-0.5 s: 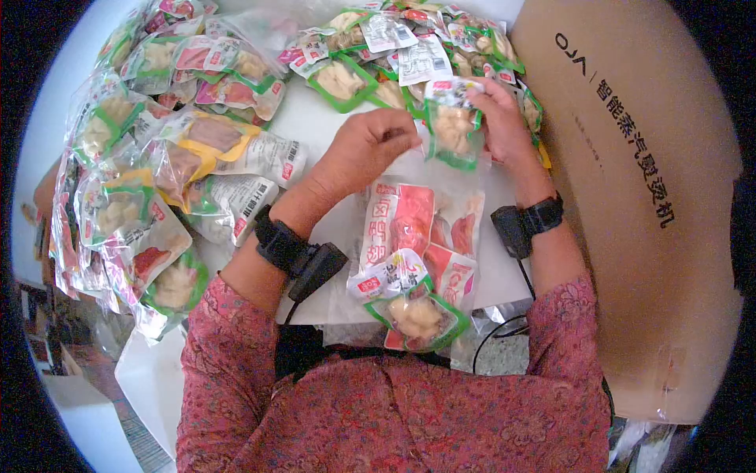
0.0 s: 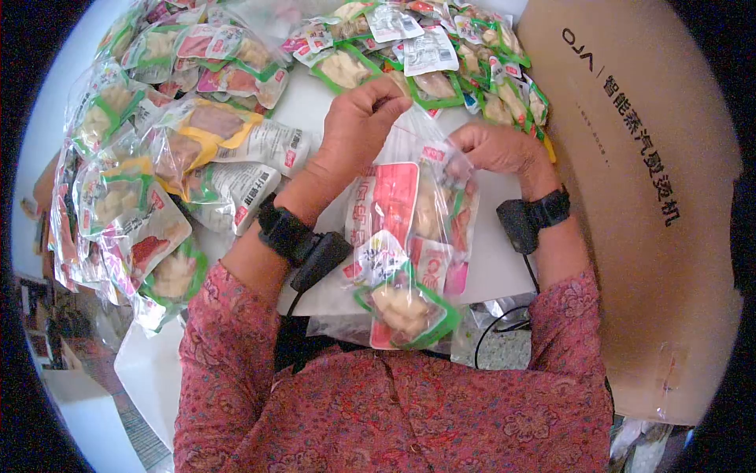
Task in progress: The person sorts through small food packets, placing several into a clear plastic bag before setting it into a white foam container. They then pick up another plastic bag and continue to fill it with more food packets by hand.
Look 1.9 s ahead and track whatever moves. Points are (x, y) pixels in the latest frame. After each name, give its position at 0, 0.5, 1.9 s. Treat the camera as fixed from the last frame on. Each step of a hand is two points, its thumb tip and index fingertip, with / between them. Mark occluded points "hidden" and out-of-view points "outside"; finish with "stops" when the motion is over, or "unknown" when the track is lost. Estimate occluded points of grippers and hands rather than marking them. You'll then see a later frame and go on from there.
clear plastic bag of food packets: (408, 231) (412, 222) (421, 243)
small green-edged food packet: (433, 195) (433, 186) (452, 203)
left hand: (405, 104)/(398, 109) (399, 105)/(396, 112) (422, 126)/(411, 113)
right hand: (449, 170)/(433, 168) (484, 85)/(488, 72) (494, 63)/(485, 71)

